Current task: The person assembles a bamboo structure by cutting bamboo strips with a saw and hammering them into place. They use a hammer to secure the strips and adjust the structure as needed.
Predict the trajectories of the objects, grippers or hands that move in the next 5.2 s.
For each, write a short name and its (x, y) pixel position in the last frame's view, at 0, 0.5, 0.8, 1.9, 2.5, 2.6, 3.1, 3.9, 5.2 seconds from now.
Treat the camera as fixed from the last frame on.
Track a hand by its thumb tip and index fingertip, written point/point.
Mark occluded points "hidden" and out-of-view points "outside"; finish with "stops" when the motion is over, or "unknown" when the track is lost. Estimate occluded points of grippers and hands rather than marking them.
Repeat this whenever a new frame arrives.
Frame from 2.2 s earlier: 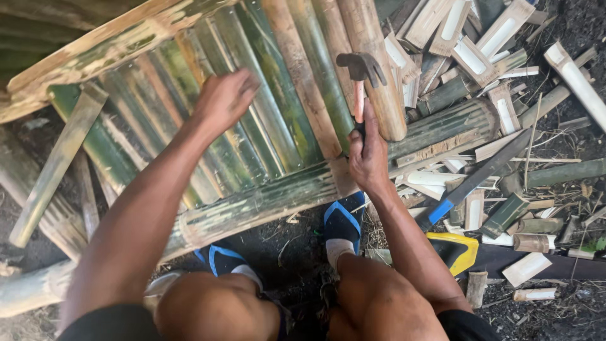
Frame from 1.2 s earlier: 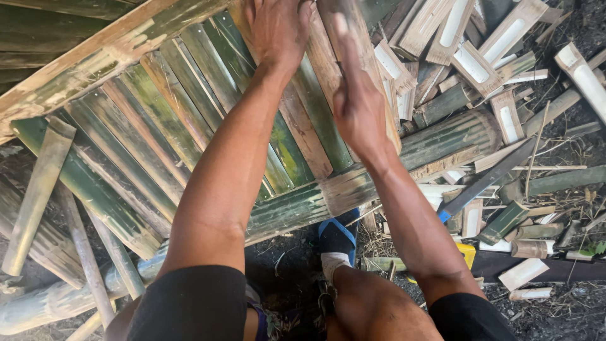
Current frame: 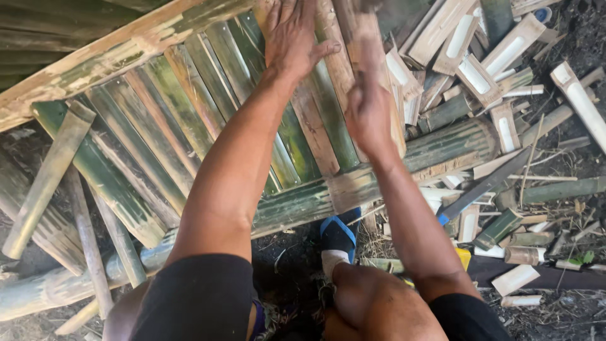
claw hammer: (365, 38) (157, 242) (130, 289) outside stops
long green bamboo strip with yellow patch: hidden hidden hidden hidden hidden hidden hidden outside (51, 246)
short tan bamboo slat: (49, 180) (11, 214) (32, 223) (157, 288) stops
left hand: (335, 58)/outside (103, 205)/(31, 187) (76, 239)/(25, 228) outside outside outside (97, 339)/(87, 340) outside (78, 329)/(67, 338)
right hand: (360, 91)/(372, 40) (290, 172)/(281, 150) (272, 179)/(259, 157) (155, 253)/(150, 243) (71, 296)/(67, 290) (46, 310)/(43, 304) outside outside (155, 247)/(125, 230)

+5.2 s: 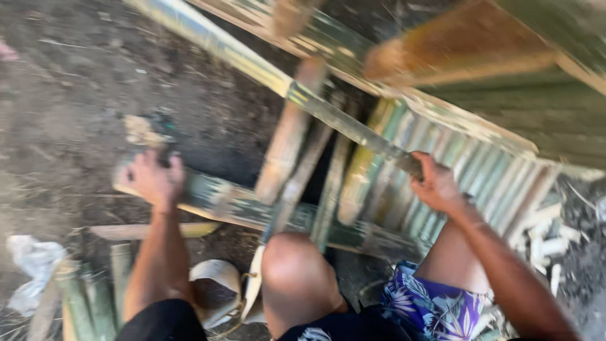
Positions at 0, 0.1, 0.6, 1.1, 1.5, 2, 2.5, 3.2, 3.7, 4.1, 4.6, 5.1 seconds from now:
claw hammer: (519, 253) (519, 253) (519, 253) (574, 271) (595, 263) stops
long green bamboo strip with yellow patch: (298, 95) (342, 124) (445, 158) (461, 173) (454, 175) (479, 258) (481, 272) (495, 278) (486, 270) (474, 265) (461, 259) (445, 250)
long pale bamboo strip: (204, 28) (292, 88) (451, 119) stops
left hand: (176, 157)/(157, 154) (179, 155)/(166, 146) (386, 191)/(399, 173) (441, 192)/(454, 166) (433, 181)/(448, 159) (456, 257)/(471, 245) (460, 265)/(458, 251) (447, 260)/(452, 245) (546, 313)/(533, 284) outside (467, 266)/(472, 256) (461, 268)/(476, 258)
right hand: (412, 179)/(415, 153) (473, 210)/(475, 183) (573, 263)/(595, 247) (524, 270)/(534, 256) (557, 268)/(560, 261) (581, 322)/(586, 325) (535, 305)/(557, 303) (523, 296)/(538, 293) (556, 299)/(565, 301) (562, 305)/(568, 298) (528, 304)/(541, 296) (514, 297)/(526, 294)

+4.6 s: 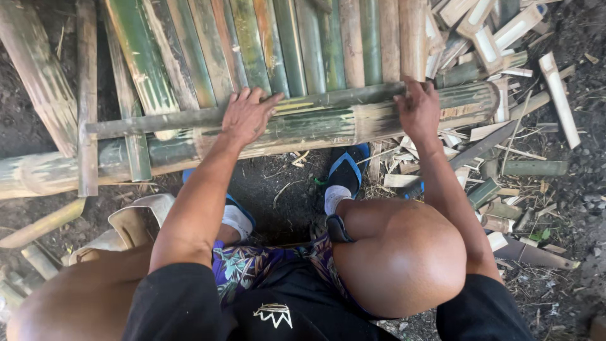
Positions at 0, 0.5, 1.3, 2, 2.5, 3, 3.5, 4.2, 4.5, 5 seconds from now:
blue-handled machete: (469, 157) (469, 157) (469, 157) (436, 171) (424, 103) (431, 101) (420, 96) (447, 112) (456, 108) (450, 122)
long green bamboo strip with yellow patch: (260, 109) (257, 109) (250, 113) (298, 137) (309, 150) (303, 150) (297, 153) (243, 108) (252, 110) (267, 109)
left hand: (273, 111)/(282, 95) (284, 117)/(293, 94) (290, 116)/(295, 96) (346, 139)/(337, 126) (349, 144)/(346, 135) (342, 146)/(344, 136) (336, 146)/(342, 133) (285, 104)/(291, 86) (301, 108)/(308, 91) (320, 106)/(331, 93)
right hand: (398, 100)/(406, 79) (388, 102)/(394, 89) (461, 153)/(474, 157) (414, 181)/(421, 182) (409, 157)/(422, 147) (418, 149)/(427, 145) (416, 154)/(427, 146) (419, 155)/(426, 154) (420, 156)/(426, 156) (420, 158)/(425, 163)

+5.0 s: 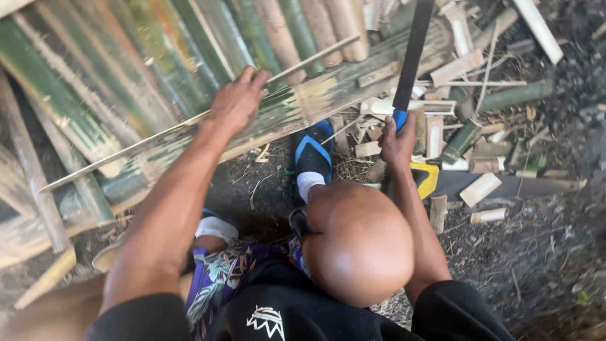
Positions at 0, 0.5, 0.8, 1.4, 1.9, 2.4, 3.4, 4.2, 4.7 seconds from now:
blue-handled machete: (411, 66) (416, 74) (414, 74) (385, 44) (385, 33) (393, 36) (400, 38) (395, 41) (393, 40)
long green bamboo strip with yellow patch: (204, 116) outside outside outside outside outside outside outside outside
left hand: (258, 94)/(268, 76) (331, 30)/(334, 31) (343, 30)/(344, 33) (343, 39)/(343, 34) (342, 41)/(339, 37) (340, 43)/(338, 40) (336, 44)/(334, 41) (332, 42)/(335, 39) (329, 43)/(335, 39)
right hand: (388, 116)/(396, 119) (396, 125)/(405, 122) (398, 126)/(406, 123) (396, 94)/(408, 86) (395, 95)/(407, 86) (399, 93)/(412, 81) (401, 92)/(415, 80) (398, 90)/(412, 83) (397, 93)/(411, 89)

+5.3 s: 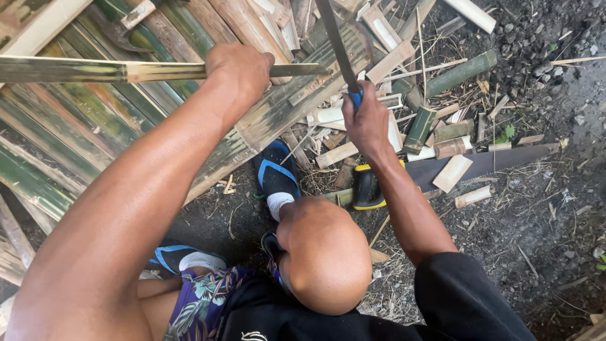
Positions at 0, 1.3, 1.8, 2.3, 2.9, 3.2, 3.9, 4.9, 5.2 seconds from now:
blue-handled machete: (338, 47) (336, 55) (324, 63) (137, 160) (20, 200) outside outside (243, 79) (360, 108)
long green bamboo strip with yellow patch: (126, 72) (138, 169) (132, 182) (131, 207) (141, 201) (140, 195) (139, 195) (140, 157) (97, 178)
left hand: (253, 72)/(261, 69) (208, 122)/(205, 99) (182, 147)/(159, 129) (152, 195)/(131, 184) (148, 196)/(135, 187) (148, 193)/(133, 184) (147, 195)/(134, 185) (123, 179)/(121, 184) (68, 190)/(67, 183)
right hand: (348, 98)/(359, 88) (329, 108)/(331, 112) (330, 120)/(338, 110) (160, 148)/(146, 145) (14, 191)/(32, 193) (9, 205)/(25, 205) (1, 208)/(16, 206) (292, 129)/(318, 119) (361, 155)/(369, 156)

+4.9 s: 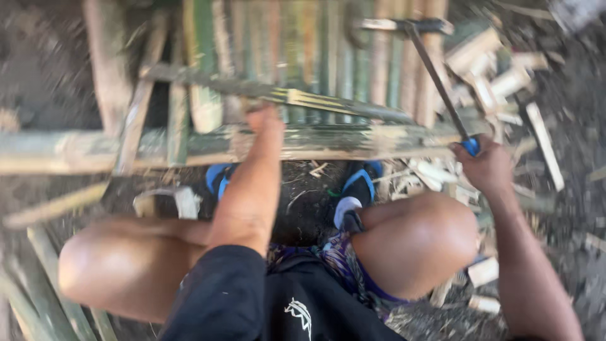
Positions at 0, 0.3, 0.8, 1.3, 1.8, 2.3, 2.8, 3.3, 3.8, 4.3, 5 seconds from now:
blue-handled machete: (445, 95) (483, 170) (503, 213) stops
yellow-handled hand saw: (486, 262) (486, 262) (494, 267) (500, 276) (458, 187) (445, 202) (461, 193) (464, 173) (474, 162) (471, 163) (462, 169)
long green bamboo strip with yellow patch: (282, 96) (273, 84) (445, 101) (425, 136) (426, 134) (422, 129) (424, 126) (420, 126) (421, 128) (422, 134) (420, 145)
left hand: (259, 101)/(249, 104) (256, 76)/(255, 72) (477, 112)/(476, 81) (449, 152)/(452, 135) (473, 151)/(471, 142) (468, 155)/(466, 146) (469, 152)/(467, 144) stops
right hand: (452, 147)/(472, 154) (454, 205)/(455, 211) (433, 230)/(451, 239) (469, 257)/(485, 264) (465, 245)/(468, 243) (450, 278)/(456, 273) (469, 266)/(474, 258) (462, 238)/(463, 237) (468, 222)/(470, 217) (464, 215)/(466, 212) (460, 228)/(463, 225)

